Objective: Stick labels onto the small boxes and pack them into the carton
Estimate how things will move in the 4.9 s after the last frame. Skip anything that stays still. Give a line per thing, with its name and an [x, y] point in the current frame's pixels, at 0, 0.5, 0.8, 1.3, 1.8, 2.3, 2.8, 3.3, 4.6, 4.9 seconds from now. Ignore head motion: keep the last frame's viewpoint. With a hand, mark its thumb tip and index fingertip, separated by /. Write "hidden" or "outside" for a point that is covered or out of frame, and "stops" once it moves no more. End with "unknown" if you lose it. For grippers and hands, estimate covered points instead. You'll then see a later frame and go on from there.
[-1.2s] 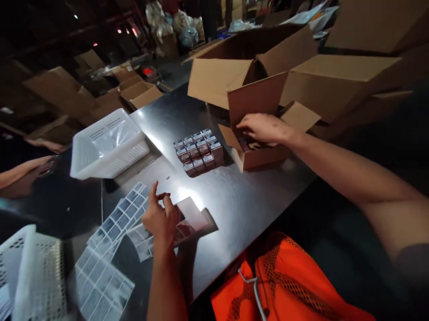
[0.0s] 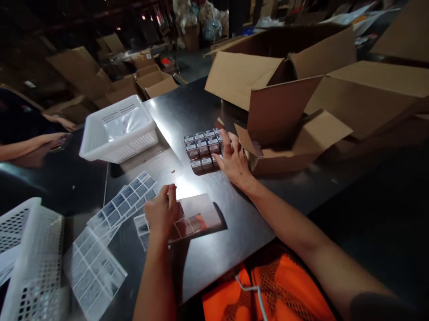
small dark printed box: [225, 150] [230, 157] [221, 163] [200, 177] [186, 183] [196, 187] [196, 187] [180, 180] [181, 179] [193, 187]
label sheet with white backing: [182, 220] [188, 222] [185, 224] [201, 235] stops
printed label sticker: [221, 123] [228, 121] [224, 123] [215, 128] [204, 161] [197, 185] [196, 187] [180, 179] hidden hidden
left hand: [169, 185]/[172, 188] [179, 189]/[184, 189] [184, 191]/[186, 190] [202, 196]/[187, 173] [190, 190]/[175, 175] [193, 193]/[185, 177] [196, 193]/[187, 177] [185, 187]/[169, 175] [186, 191]/[170, 175] [195, 197]/[179, 178]
right hand: [217, 152]/[220, 129] [239, 154]/[229, 126] unknown

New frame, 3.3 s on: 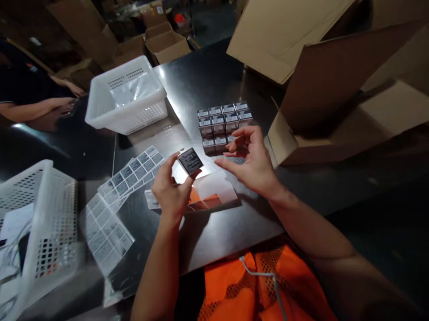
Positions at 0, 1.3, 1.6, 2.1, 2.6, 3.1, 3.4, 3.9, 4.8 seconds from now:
small dark printed box: [190, 161] [192, 160] [205, 171] [209, 171] [210, 172] [210, 172] [210, 172] [209, 171] [199, 176]
printed label sticker: hidden [220, 160] [211, 160] [210, 171] [211, 173] [211, 173] [211, 173] [208, 171] [199, 176]
left hand: [196, 170]/[179, 154] [197, 174]/[180, 155] [206, 182]/[190, 159] [207, 184]/[196, 161] [207, 184]/[198, 162] [209, 184]/[198, 162] [208, 184]/[198, 162] [209, 183]/[195, 162] [210, 181]/[199, 161]
right hand: [212, 166]/[227, 141] [227, 155]/[234, 139] [217, 166]/[227, 142] [215, 169]/[228, 144] [216, 168]/[228, 144] [215, 169]/[228, 144] [214, 168]/[228, 144] [213, 170]/[228, 141] [198, 173]/[204, 156]

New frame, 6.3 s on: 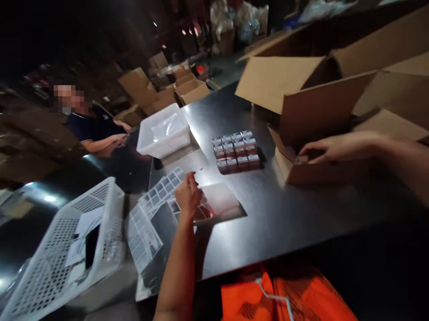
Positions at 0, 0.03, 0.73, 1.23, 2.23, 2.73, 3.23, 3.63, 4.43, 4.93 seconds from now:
small dark printed box: [219, 152] [219, 152] [219, 152] [219, 152] [217, 160] [216, 181] [224, 185] stops
label sheet with white backing: [209, 203] [209, 204] [207, 206] [205, 208] [231, 213] stops
printed label sticker: hidden hidden [212, 198] [208, 131] [212, 142] [231, 162] [224, 183] stops
left hand: [190, 175]/[196, 173] [191, 175]/[196, 173] [199, 181]/[198, 182] [197, 181]/[196, 185] [207, 181]/[202, 174] [216, 187]/[207, 175] [220, 192]/[214, 178] stops

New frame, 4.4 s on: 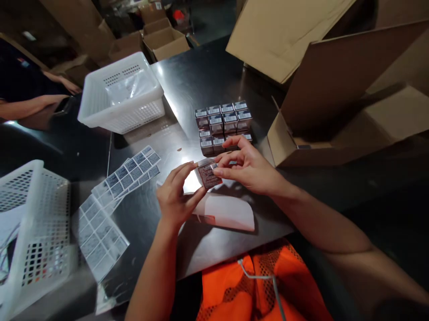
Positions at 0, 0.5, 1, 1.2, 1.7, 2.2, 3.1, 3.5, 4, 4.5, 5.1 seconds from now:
small dark printed box: [209, 174] [208, 173] [204, 170] [180, 161] [172, 160] [165, 159] [166, 159] [205, 173] [210, 176] stops
label sheet with white backing: [220, 211] [220, 211] [220, 211] [205, 197] [189, 197] [190, 200] [224, 226] stops
printed label sticker: [210, 175] [209, 174] [203, 170] [180, 160] [173, 158] [166, 157] hidden hidden hidden hidden hidden
printed label sticker: hidden hidden hidden hidden hidden hidden [193, 233] [215, 175] stops
left hand: [204, 182]/[196, 164] [203, 183]/[195, 164] [200, 180]/[190, 163] [185, 169]/[165, 157] [180, 166]/[161, 161] [172, 162]/[155, 156] [176, 168]/[156, 161] [209, 185]/[193, 164] [211, 187]/[200, 165] stops
right hand: [213, 171]/[224, 148] [212, 171]/[224, 147] [212, 162]/[228, 140] [202, 195]/[204, 168] [196, 200]/[196, 200] [196, 201]/[195, 197] [208, 217]/[201, 217] [219, 168]/[219, 142] [215, 170]/[224, 144] stops

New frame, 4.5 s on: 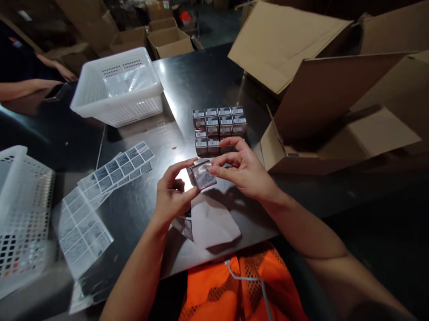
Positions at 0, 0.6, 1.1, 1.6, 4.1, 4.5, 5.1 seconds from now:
small dark printed box: [202, 175] [201, 175] [202, 180] [316, 130] hidden hidden hidden
label sheet with white backing: [209, 222] [209, 222] [209, 222] [209, 222] [209, 222] [209, 222] [176, 202]
small open cardboard carton: [316, 136] [316, 136] [316, 136] [316, 136] [316, 136] [313, 137] [307, 141]
left hand: [201, 186]/[191, 164] [201, 185]/[191, 164] [207, 192]/[190, 170] [196, 184]/[185, 159] [175, 162]/[174, 157] [166, 166]/[166, 158] [146, 168]/[154, 158]
right hand: [206, 170]/[219, 147] [208, 170]/[220, 148] [203, 179]/[209, 149] [314, 140]/[314, 122] unknown

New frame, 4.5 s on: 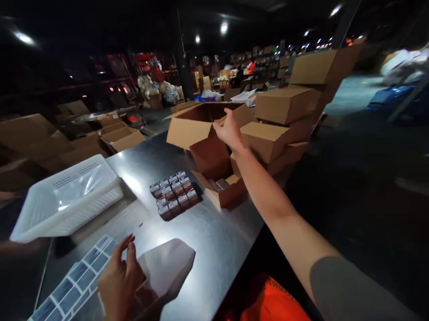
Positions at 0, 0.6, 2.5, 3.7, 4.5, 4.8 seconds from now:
small dark printed box: [155, 190] [155, 190] [156, 235] [166, 241] [136, 239] [133, 243]
label sheet with white backing: [164, 272] [143, 275] [177, 285] [177, 285] [158, 273] [162, 278]
printed label sticker: hidden hidden hidden [157, 238] [132, 239] [128, 240]
left hand: [132, 245]/[130, 238] [112, 255]/[118, 244] [150, 247]/[137, 234] [163, 247]/[151, 234] [139, 244]/[118, 241] [136, 243]/[118, 245]

